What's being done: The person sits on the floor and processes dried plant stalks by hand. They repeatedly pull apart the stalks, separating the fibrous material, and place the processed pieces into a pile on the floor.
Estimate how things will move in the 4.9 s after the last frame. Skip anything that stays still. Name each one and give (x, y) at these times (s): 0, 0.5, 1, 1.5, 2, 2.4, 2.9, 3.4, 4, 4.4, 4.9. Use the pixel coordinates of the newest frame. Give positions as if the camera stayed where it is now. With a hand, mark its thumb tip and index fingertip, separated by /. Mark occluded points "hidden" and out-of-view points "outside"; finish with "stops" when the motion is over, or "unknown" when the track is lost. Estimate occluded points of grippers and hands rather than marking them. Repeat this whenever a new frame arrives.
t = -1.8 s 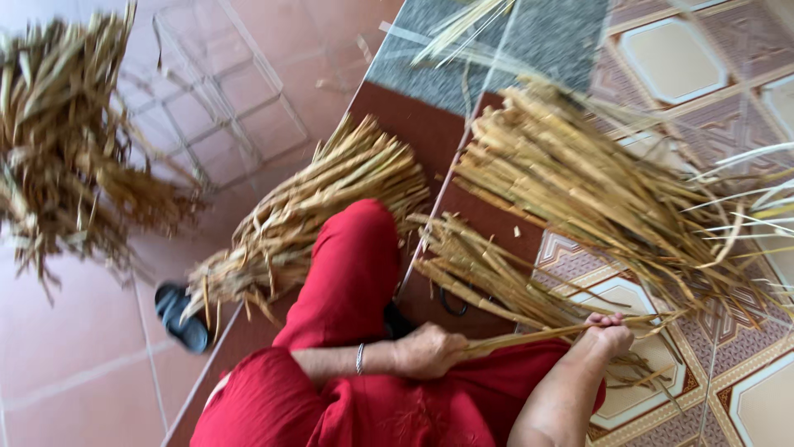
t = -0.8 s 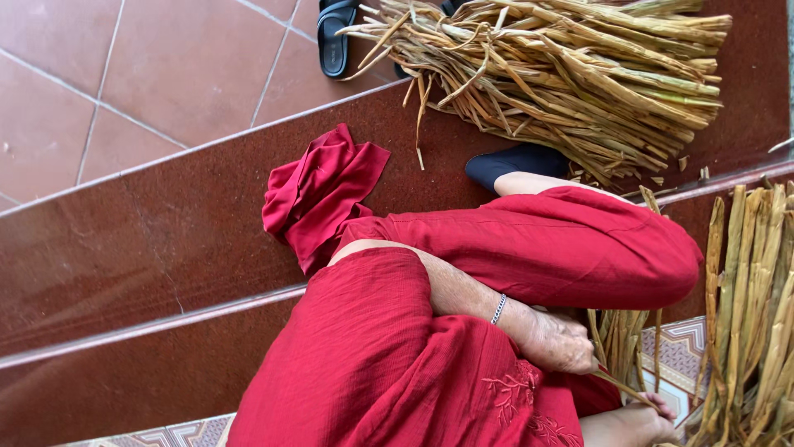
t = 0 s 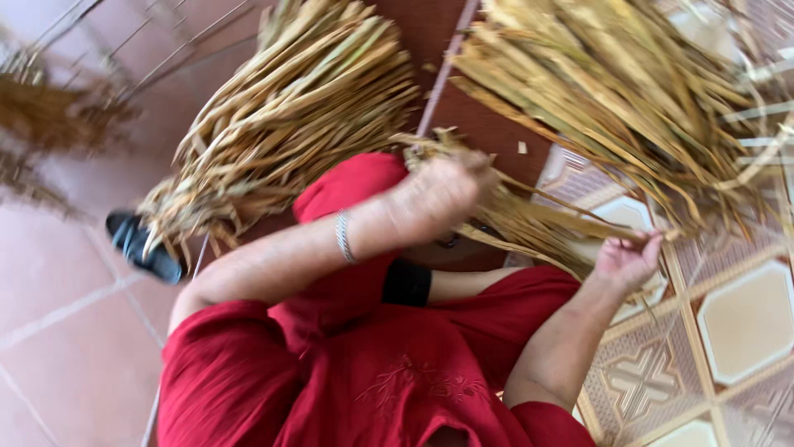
dried plant stalk: hidden hidden hidden (666, 207) (686, 227) (674, 241) (647, 259) (648, 222) hidden hidden hidden
left hand: (464, 204)/(484, 187) (460, 110)/(475, 74) (619, 135)/(622, 137) (661, 208)/(642, 204) (662, 224)/(639, 236) (668, 240)/(638, 251) (637, 252)/(614, 261) (573, 151)/(577, 130) (620, 26)/outside (609, 136)/(610, 133) (608, 164)/(603, 161)
right hand: (668, 235)/(659, 233) (662, 194)/(659, 188) (596, 193)/(590, 211) (685, 210)/(671, 207) (726, 231)/(716, 227) (725, 245)/(719, 241) (682, 273)/(688, 270) (722, 277)/(713, 274) (595, 214)/(600, 211) (589, 207)/(589, 210) (671, 201)/(677, 206)

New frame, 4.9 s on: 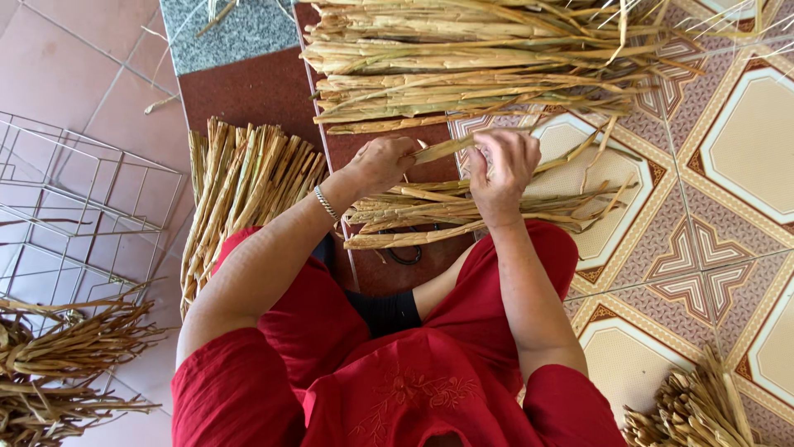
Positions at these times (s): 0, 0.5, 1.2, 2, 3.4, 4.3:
dried plant stalk: (459, 144) (505, 148) (529, 165) (529, 173) (481, 170) (474, 164)
left hand: (413, 160)/(415, 155) (436, 197)/(436, 201) (485, 200)/(488, 187) (516, 192)/(513, 208) (416, 232)/(420, 250) (445, 223)/(456, 226)
right hand: (471, 142)/(479, 141) (539, 119)/(512, 116) (586, 125)/(567, 118) (573, 128)/(555, 131) (621, 120)/(591, 111) (482, 142)/(468, 147)

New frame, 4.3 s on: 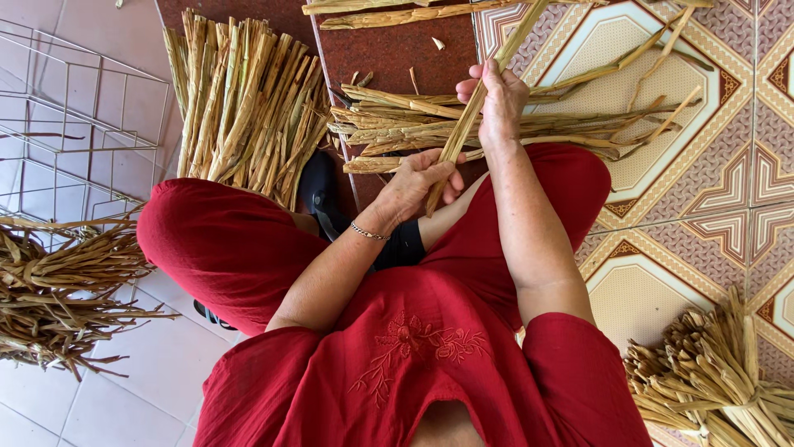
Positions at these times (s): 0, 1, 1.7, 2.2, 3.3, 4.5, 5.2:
dried plant stalk: (484, 87) (513, 4) outside hidden hidden hidden hidden
greenish dried plant stalk: hidden hidden hidden (514, 54) (556, 65) (529, 126) (521, 136)
left hand: (448, 160)/(461, 163) (353, 23)/(342, 0) (457, 98)/(456, 87) (455, 76)/(457, 62) (531, 85)/(521, 89) (465, 179)/(459, 201) (395, 236)/(401, 254)
right hand: (493, 58)/(476, 66) outside outside (586, 37)/(555, 67) (607, 19)/(575, 24) (640, 35)/(630, 46) (648, 43)/(636, 42)

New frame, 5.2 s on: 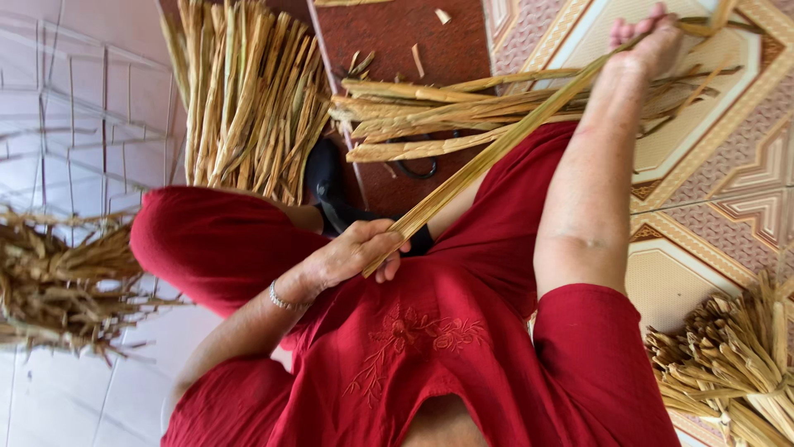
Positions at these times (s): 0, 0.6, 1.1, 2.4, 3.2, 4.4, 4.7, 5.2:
greenish dried plant stalk: (527, 124) (486, 92) outside hidden hidden hidden hidden hidden
dried plant stalk: hidden hidden hidden (522, 45) (574, 45) (526, 124) (512, 141) (509, 139)
left hand: (395, 234)/(402, 252) (258, 165)/(266, 148) (223, 24)/(228, 11) (489, 57)/(485, 51) (569, 61)/(563, 70) (478, 171)/(477, 194) (435, 211)/(434, 233) (387, 231)/(395, 229)
right hand: (667, 15)/(653, 14) (701, 11)/(679, 11) outside (655, 24)/(626, 37) outside (650, 17)/(633, 18) (650, 24)/(643, 22) (674, 17)/(662, 16)

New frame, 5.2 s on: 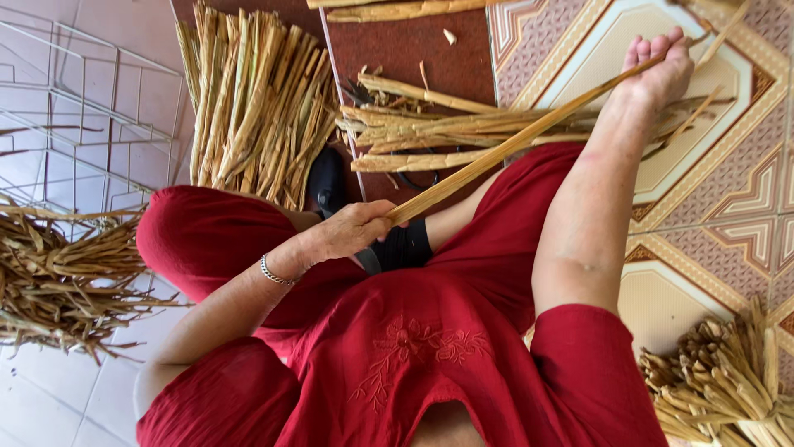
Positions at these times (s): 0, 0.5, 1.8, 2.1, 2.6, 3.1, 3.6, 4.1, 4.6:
dried plant stalk: (521, 137) outside hidden hidden hidden hidden hidden hidden hidden
dried plant stalk: hidden hidden (464, 31) (539, 51) (539, 52) (556, 86) (557, 101) (548, 108) (554, 98)
left hand: (394, 218)/(402, 217) outside (450, 45)/(451, 40) (467, 101)/(470, 107) (540, 49)/(542, 72) (546, 94)/(541, 118) (515, 139)/(513, 160) (460, 179)/(462, 201) (424, 173)/(426, 171)
right hand: (692, 28)/(680, 26) outside (619, 25)/(585, 41) outside (572, 6)/(551, 16) (634, 5)/(617, 6) (658, 15)/(642, 11) (661, 21)/(645, 17) (685, 20)/(665, 19)

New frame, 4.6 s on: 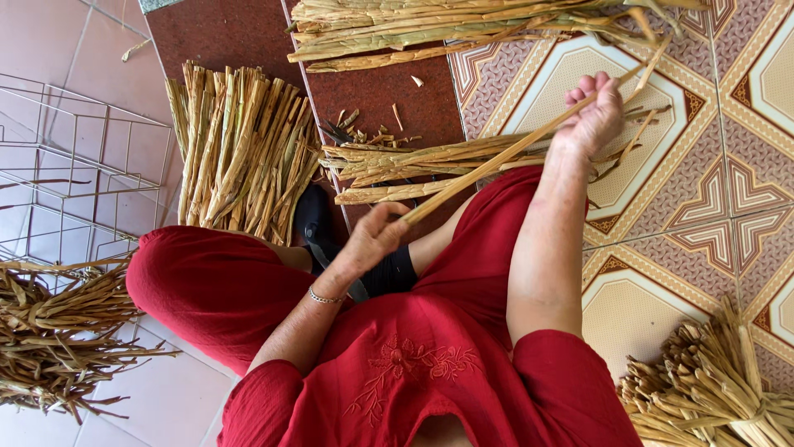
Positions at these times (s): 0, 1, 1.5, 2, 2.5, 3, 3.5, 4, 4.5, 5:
dried plant stalk: hidden hidden (494, 100) (489, 114) (521, 87) (518, 118) (506, 150) (488, 166) (485, 167) (479, 103)
dark-tipped dried plant stalk: hidden hidden (483, 130) (455, 120) (455, 120) (455, 120) (455, 120) (455, 120) (455, 120) hidden
left hand: (404, 224)/(406, 222) (428, 116)/(429, 108) (441, 123)/(438, 114) (423, 166)/(421, 161) (527, 92)/(528, 106) (502, 136)/(504, 157) (464, 191)/(466, 211) (412, 236)/(414, 257) (387, 253)/(399, 265) (348, 156)/(353, 157)
right hand: (616, 78)/(600, 77) outside (617, 74)/(595, 77) (560, 61)/(543, 60) (546, 61)/(536, 59) (562, 67)/(556, 63) (578, 76)/(584, 65) (594, 76)/(593, 71) (595, 80)/(598, 71) (643, 45)/(640, 48)

